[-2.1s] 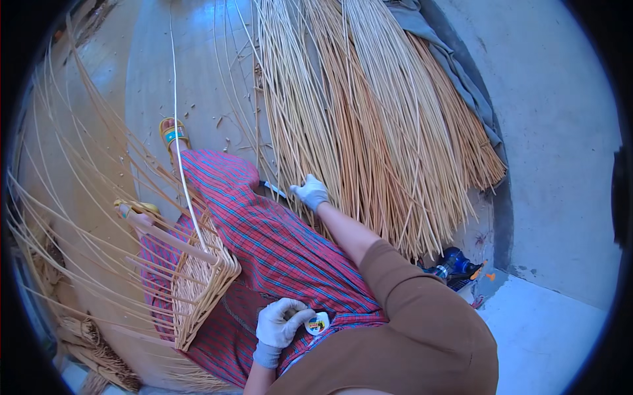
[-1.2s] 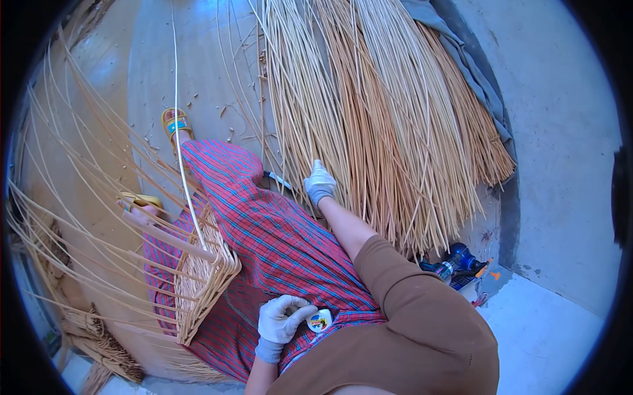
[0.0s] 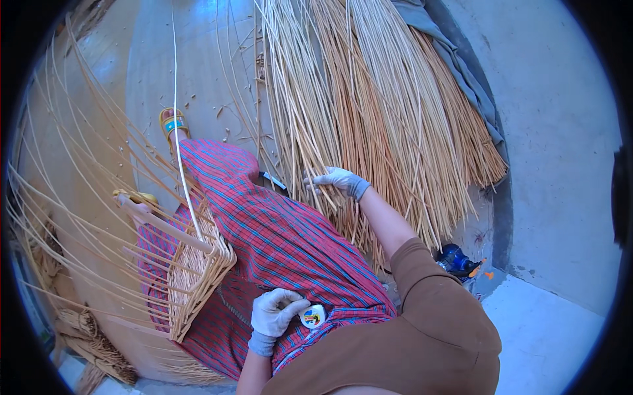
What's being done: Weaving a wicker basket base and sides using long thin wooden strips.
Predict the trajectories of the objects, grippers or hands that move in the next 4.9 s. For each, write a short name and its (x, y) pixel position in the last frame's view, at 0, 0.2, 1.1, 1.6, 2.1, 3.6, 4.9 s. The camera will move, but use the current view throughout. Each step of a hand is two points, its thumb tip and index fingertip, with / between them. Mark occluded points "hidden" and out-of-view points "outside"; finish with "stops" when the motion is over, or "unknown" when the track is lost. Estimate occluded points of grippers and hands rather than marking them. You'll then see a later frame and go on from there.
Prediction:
bundle of pale wicker strips: (297, 118) (296, 115) (291, 109) (322, 107) (333, 165) (244, 174) (242, 178)
left hand: (306, 302)/(302, 300) (305, 301)/(301, 299) (305, 298)/(300, 297) (303, 295)/(298, 293) (291, 285)/(295, 277) (263, 239)/(257, 221) (263, 243)/(256, 223)
right hand: (314, 178)/(308, 176) (320, 176)/(311, 170) (313, 178)/(310, 178) (356, 158)/(338, 158) (370, 240)/(342, 234) (300, 174)/(305, 171) (307, 176)/(312, 168)

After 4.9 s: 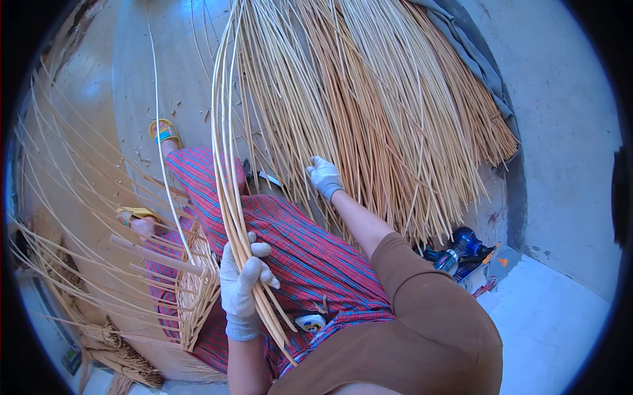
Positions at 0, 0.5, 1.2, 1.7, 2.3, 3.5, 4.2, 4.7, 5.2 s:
bundle of pale wicker strips: (228, 188) (233, 187) (234, 188) (241, 190) (237, 190) (237, 188) (236, 197) (231, 184) (200, 269)
handful of pale wicker strips: hidden hidden hidden hidden hidden (278, 98) (288, 125) (305, 91) (294, 70)
left hand: (256, 256)/(250, 233) (258, 257)/(251, 232) (259, 259)/(253, 233) (260, 258)/(255, 233) (259, 259)/(253, 234) (260, 267)/(256, 240) (260, 263)/(256, 235) (256, 257)/(254, 234) (250, 379)/(228, 356)
right hand: (311, 166)/(315, 156) (291, 161)/(292, 157) (299, 155)/(300, 153) (303, 163)/(307, 157) (296, 165)/(305, 157) (279, 143)/(290, 138) (303, 188)/(312, 184) (335, 164)/(337, 169) (326, 142)/(329, 152)

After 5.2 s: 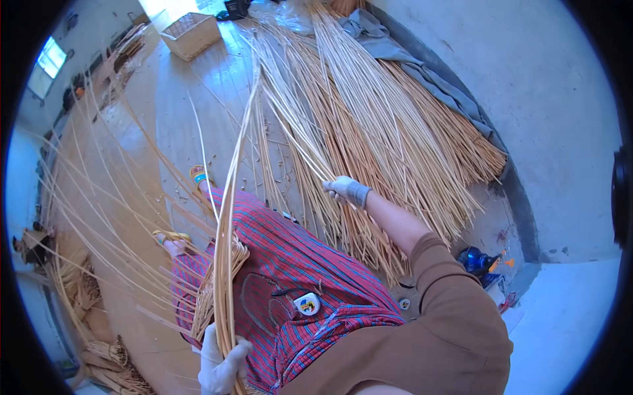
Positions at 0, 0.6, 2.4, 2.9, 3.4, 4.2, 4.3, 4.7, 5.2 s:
bundle of pale wicker strips: (225, 237) (246, 141) (211, 198) (235, 202) (226, 197) (220, 203) (220, 203) (220, 193) (222, 221)
handful of pale wicker strips: (295, 133) (376, 227) hidden hidden hidden hidden hidden hidden hidden
handful of pale wicker strips: hidden hidden hidden hidden hidden (258, 163) (249, 167) (253, 159) (269, 150)
left hand: (244, 343)/(230, 321) (257, 168)/(257, 172) (203, 204)/(208, 200) (251, 255)/(245, 242) (241, 252)/(233, 239) (239, 256)/(231, 243) (239, 258)/(230, 244) (239, 250)/(228, 233) (233, 288)/(219, 259)
right hand: (323, 184)/(326, 192) (447, 348)/(436, 348) (207, 268)/(210, 263) (301, 203)/(308, 200) (296, 206)/(299, 201) (268, 207)/(276, 199) (254, 209)/(268, 198) (264, 199)/(270, 203) (280, 184)/(290, 191)

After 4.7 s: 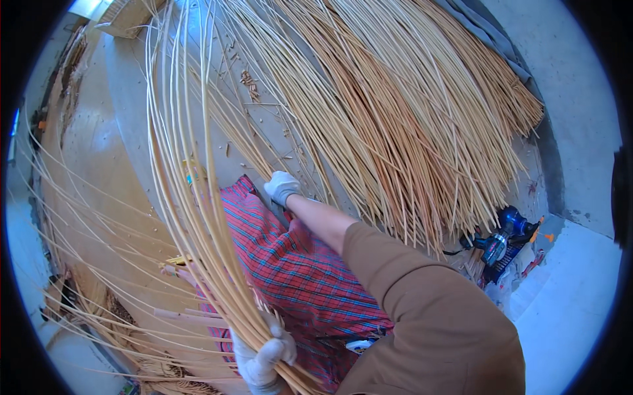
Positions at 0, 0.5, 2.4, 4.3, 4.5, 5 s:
bundle of pale wicker strips: (210, 252) (228, 276) (176, 285) (186, 310) (221, 282) (261, 249)
handful of pale wicker strips: (237, 133) (255, 116) (282, 100) hidden hidden hidden
left hand: (278, 342)/(245, 301) (279, 358)/(248, 327) outside (230, 351)/(246, 326) (262, 318)/(261, 306) (311, 309)/(300, 299)
right hand: (267, 181)/(274, 181) (282, 158)/(296, 160) (357, 184)/(350, 164) (266, 334)/(254, 311) (305, 356)/(301, 338) (344, 183)/(355, 175)

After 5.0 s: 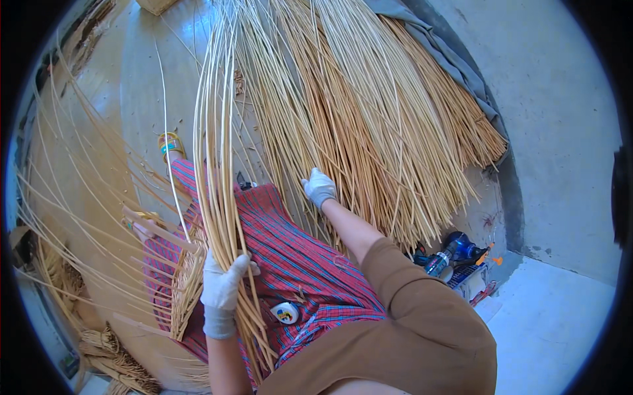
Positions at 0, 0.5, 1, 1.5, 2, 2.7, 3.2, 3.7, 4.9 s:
bundle of pale wicker strips: (217, 193) (218, 193) (219, 199) (220, 200) (219, 200) (219, 196) (212, 194) (201, 160) (200, 294)
handful of pale wicker strips: hidden hidden (309, 124) (305, 128) (302, 132) (308, 135) (300, 139) (287, 90) hidden
left hand: (243, 256)/(237, 247) (242, 256)/(234, 242) (245, 256)/(236, 242) (245, 256)/(235, 241) (244, 257)/(233, 241) (244, 254)/(235, 240) (244, 247)/(238, 237) (231, 223)/(220, 208) outside/(226, 378)
right hand: (303, 181)/(315, 176) (336, 170)/(342, 163) (336, 174)/(334, 171) (313, 188)/(327, 175) (320, 189)/(324, 179) (318, 179)/(310, 175) (324, 178)/(312, 174) (289, 132)/(292, 139) (248, 379)/(243, 381)

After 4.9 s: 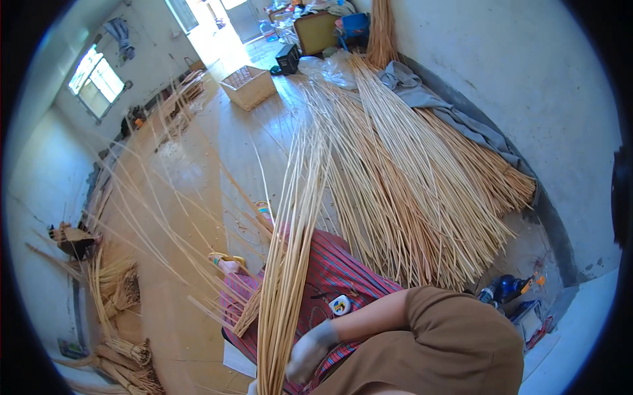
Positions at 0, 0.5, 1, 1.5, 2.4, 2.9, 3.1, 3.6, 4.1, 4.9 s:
partly woven wicker basket: (249, 311) (249, 311) (249, 311) (275, 288) (279, 283) (259, 296) (264, 292) (259, 293) (262, 288) (265, 291)
bundle of pale wicker strips: (285, 272) (286, 248) (309, 314) (325, 289) (325, 289) (325, 289) (325, 289) (325, 289) (312, 305) (323, 297)
left hand: outside/(267, 379) (271, 391)/(264, 384) (275, 372)/(258, 352) (261, 336)/(251, 329) (256, 335)/(241, 327) (297, 276)/(285, 258) (311, 261)/(298, 247) (305, 262)/(296, 247) (281, 312)/(277, 306) (298, 285)/(285, 263)
right hand: (291, 375)/(284, 382) (271, 343)/(264, 332) (361, 322)/(349, 314) (274, 226)/(282, 233) (294, 202)/(288, 210) (272, 219)/(274, 213) (254, 213)/(259, 219) (250, 212)/(257, 231) (305, 303)/(303, 295) (254, 217)/(262, 231)

